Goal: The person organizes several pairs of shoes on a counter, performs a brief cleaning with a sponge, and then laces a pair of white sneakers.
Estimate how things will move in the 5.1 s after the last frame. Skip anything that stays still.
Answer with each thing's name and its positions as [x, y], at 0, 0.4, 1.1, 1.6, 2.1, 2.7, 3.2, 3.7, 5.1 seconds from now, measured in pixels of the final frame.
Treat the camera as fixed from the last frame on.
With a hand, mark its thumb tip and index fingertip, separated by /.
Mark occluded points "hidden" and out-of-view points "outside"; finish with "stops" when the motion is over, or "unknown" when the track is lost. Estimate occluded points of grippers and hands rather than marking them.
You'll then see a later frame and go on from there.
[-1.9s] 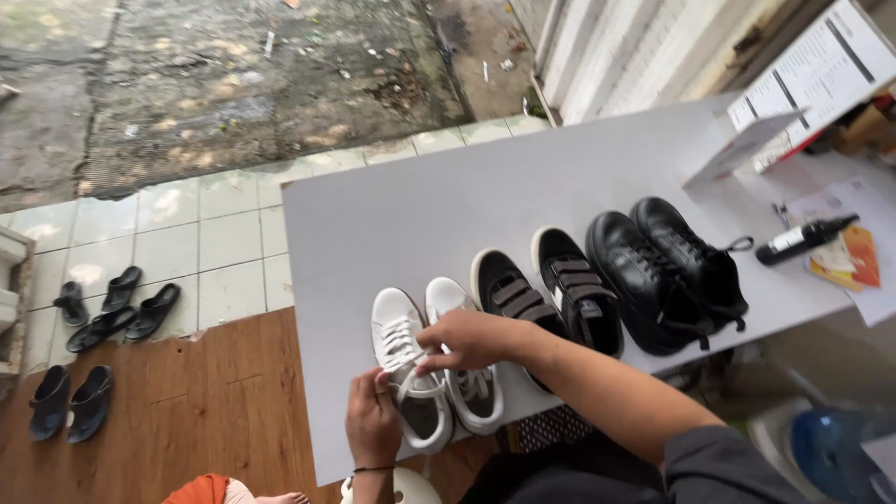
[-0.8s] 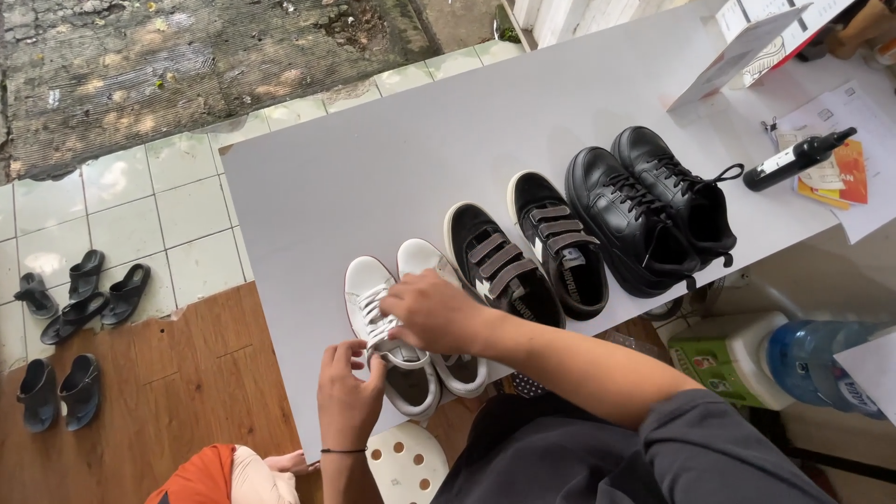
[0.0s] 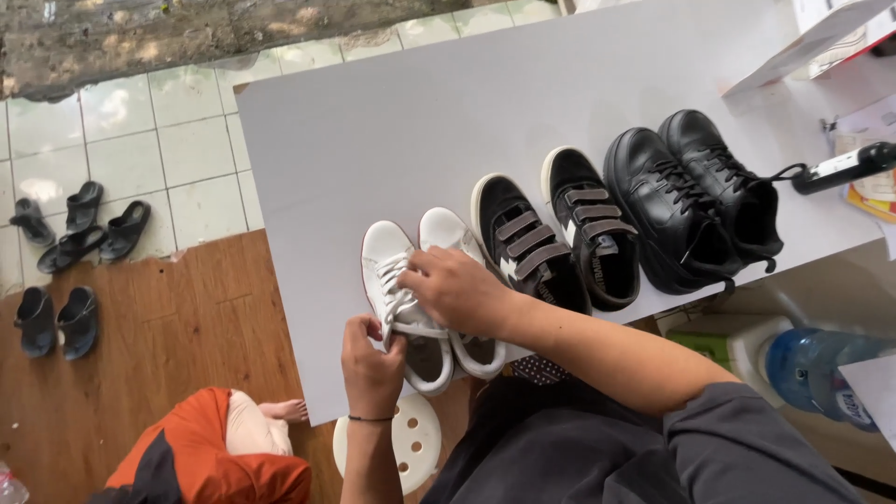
white shoelace: [398, 291] [386, 297] [389, 310] [402, 288] [394, 278] [392, 288] [377, 292] [366, 290] [389, 291]
left hand: [392, 338]/[380, 334] [391, 336]/[375, 336] [397, 335]/[378, 329] [394, 338]/[379, 330] [395, 333]/[378, 325] [390, 338]/[377, 334] [376, 347]/[367, 343] [370, 342]/[364, 340] [359, 318]/[361, 315]
right hand: [412, 289]/[410, 288] [387, 303]/[397, 312] [397, 317]/[388, 308] [423, 196]/[429, 193] [396, 305]/[392, 299] [384, 309]/[388, 304] [371, 302]/[385, 308] [383, 303]/[396, 318] [408, 321]/[415, 313]

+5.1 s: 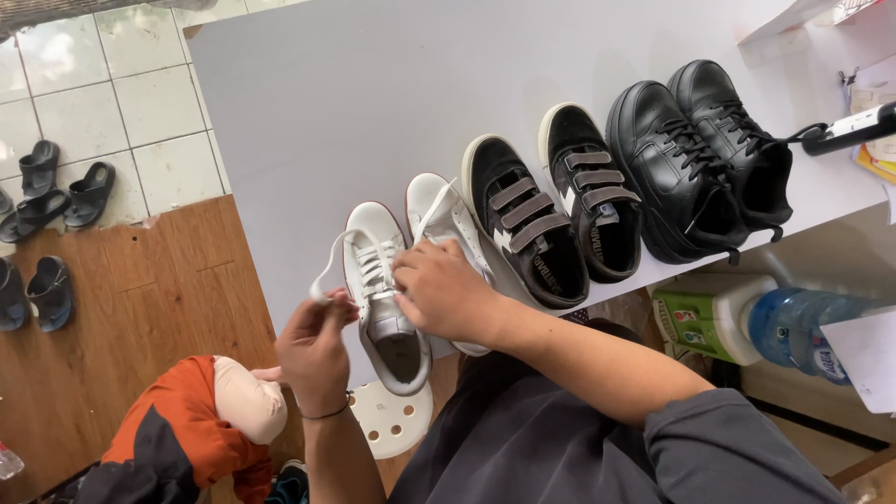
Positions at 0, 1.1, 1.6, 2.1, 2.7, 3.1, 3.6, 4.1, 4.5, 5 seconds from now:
white sneaker with gum sole: [386, 297] [386, 296] [385, 297] [386, 296] [376, 293] [402, 289] [664, 279] [754, 279] outside [816, 320]
white shoelace: [372, 269] [373, 271] [377, 272] [378, 267] [369, 283] [413, 297] [720, 305] [798, 280] [871, 307] [891, 333]
left hand: [340, 298]/[343, 295] [379, 299]/[362, 259] [378, 299]/[354, 261] [374, 300]/[358, 258] [358, 323]/[341, 282] [372, 348]/[379, 299] [588, 311]/[652, 285] [697, 291]/[766, 265] [873, 345]/outside [835, 362]/[748, 293]
right hand: [395, 299]/[402, 290] [393, 276]/[376, 259] [402, 286]/[392, 270] [393, 278]/[406, 275] [383, 319]/[409, 315] [480, 355]/[507, 331] [885, 436]/[818, 413] outside/[849, 401] [877, 352]/[866, 330] outside

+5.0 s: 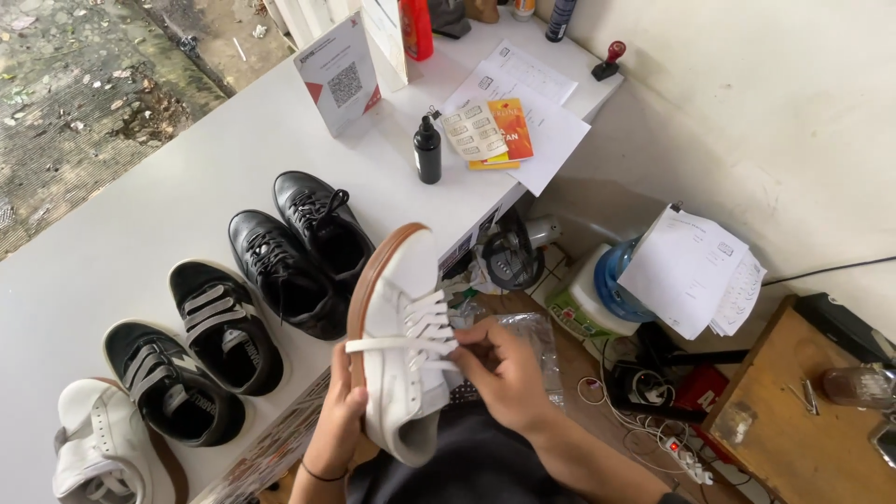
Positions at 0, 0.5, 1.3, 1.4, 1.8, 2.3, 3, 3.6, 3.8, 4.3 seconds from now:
white sneaker with gum sole: [399, 343] [403, 381] [417, 384] [417, 375] [428, 390] [424, 384] [388, 380] [381, 381] [389, 380] [379, 367]
white shoelace: [428, 333] [436, 381] [446, 396] [451, 382] [467, 396] [462, 388] [445, 377] [454, 389] [453, 387] [438, 372]
left hand: [369, 391]/[362, 341] [374, 416]/[382, 359] [401, 415]/[358, 392] [399, 409]/[362, 388] [412, 428]/[360, 406] [404, 408]/[379, 358] [354, 393]/[353, 364] [345, 396]/[335, 378] [355, 397]/[344, 378] [350, 386]/[343, 376]
right hand: [452, 352]/[453, 346] [450, 400]/[466, 397] [476, 390]/[478, 389] [473, 390]/[477, 388] [483, 407]/[496, 406] [494, 401]/[500, 406] [499, 398]/[523, 403] [558, 437]/[573, 437] [555, 405]/[573, 425] [542, 399]/[540, 389]

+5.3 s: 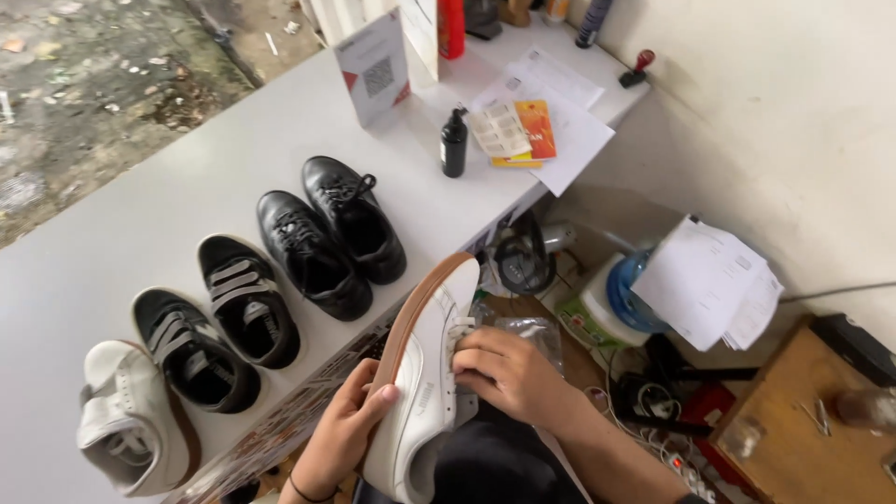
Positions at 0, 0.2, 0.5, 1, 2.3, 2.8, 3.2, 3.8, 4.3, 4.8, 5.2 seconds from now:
white sneaker with gum sole: [423, 375] [427, 387] [416, 413] [399, 383] [392, 364] [416, 358] [326, 343] [431, 360] [447, 367] [446, 370] [470, 376]
white shoelace: [459, 340] [475, 355] [471, 417] [446, 366] [456, 373] [455, 366] [412, 341] [477, 348] [489, 365] [492, 371] [529, 385]
left hand: [395, 385]/[404, 383] [400, 394]/[404, 395] [391, 409]/[400, 397] [385, 385]/[368, 384] [372, 373]/[349, 362] [394, 376]/[369, 363] [295, 360]/[290, 367] [392, 379]/[397, 367] [410, 395]/[405, 372] [415, 389]/[401, 369] [447, 391]/[426, 370]
right hand: [450, 376]/[455, 370] [462, 401]/[470, 395] [490, 432]/[498, 433] [429, 398]/[447, 394] [476, 393]/[508, 405] [446, 385]/[458, 384] [586, 389]/[592, 401] [481, 362]/[480, 356] [499, 357]/[500, 363] [512, 381]/[513, 384] [538, 399]/[549, 406]

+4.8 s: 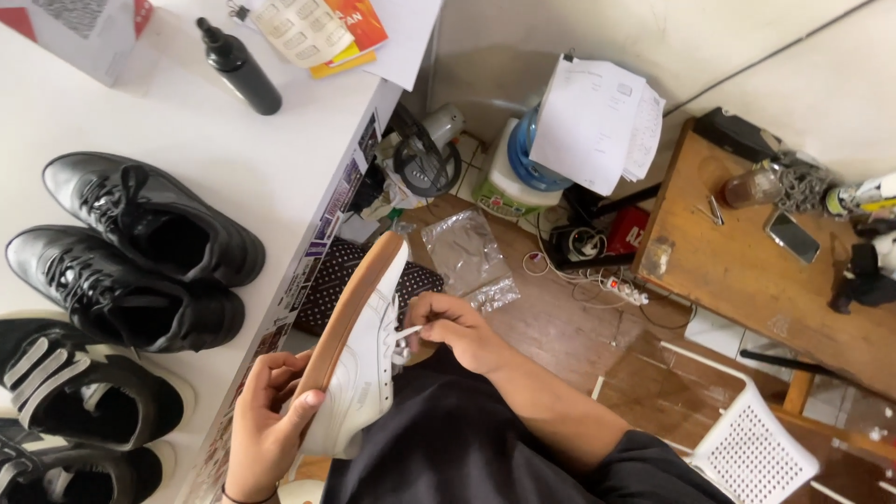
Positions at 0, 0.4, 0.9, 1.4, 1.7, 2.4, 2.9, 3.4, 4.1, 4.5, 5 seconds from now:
white sneaker with gum sole: [353, 350] [385, 338] [412, 318] [431, 317] [403, 323] [370, 338] [356, 356] [358, 351] [284, 374] [283, 360] [320, 368]
white shoelace: [399, 333] [443, 327] [489, 301] [511, 294] [478, 300] [428, 328] [433, 338] [460, 321] [356, 344] [332, 345] [350, 352]
left hand: [322, 392]/[303, 372] [365, 368]/[335, 354] [386, 343]/[365, 331] [393, 328]/[388, 332] [365, 333]/[360, 336] [322, 345]/[324, 351] [313, 371]/[300, 373] [321, 391]/[298, 370] [217, 400]/[238, 390] [220, 384]/[249, 378] [265, 385]/[283, 391]
right hand: [424, 333]/[426, 337] [458, 336]/[470, 339] [514, 323]/[541, 327] [574, 336]/[583, 334] [568, 308]/[570, 318] [547, 316]/[552, 334] [537, 305]/[546, 329] [566, 281]/[558, 305] [504, 306]/[511, 314] [437, 381]/[415, 312] [355, 378]/[363, 378]

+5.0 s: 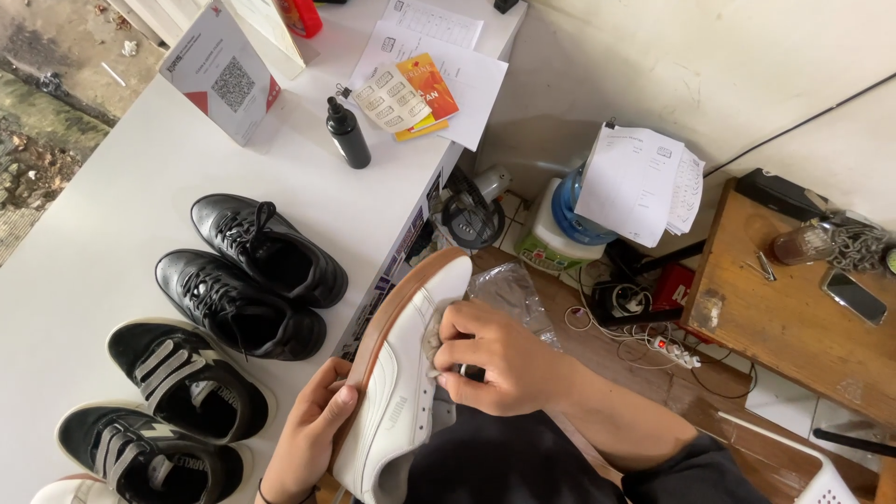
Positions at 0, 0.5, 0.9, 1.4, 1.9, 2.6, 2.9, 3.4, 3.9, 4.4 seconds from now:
white sneaker with gum sole: [396, 375] [387, 373] [384, 389] [385, 387] [377, 377] [381, 371] [352, 368] [373, 377] [381, 383] [376, 377]
white shoelace: [435, 350] [424, 360] [431, 378] [435, 373] [429, 369] [421, 342] [400, 337] [408, 328] [419, 352] [418, 355]
left hand: [352, 384]/[362, 394] [349, 385]/[358, 390] [343, 391]/[347, 398] [340, 391]/[347, 399] [336, 389]/[334, 402] [341, 394]/[345, 401] [310, 393]/[321, 400] [329, 398]/[351, 387] [338, 395]/[356, 406] [327, 390]/[344, 375]
right hand: [438, 372]/[445, 374] [419, 394]/[452, 375] [467, 410]/[495, 402] [517, 411]/[538, 400] [451, 398]/[500, 387] [416, 398]/[441, 378] [514, 458]/[515, 429] [405, 352]/[412, 342] [414, 379]/[432, 370] [414, 389]/[454, 370]

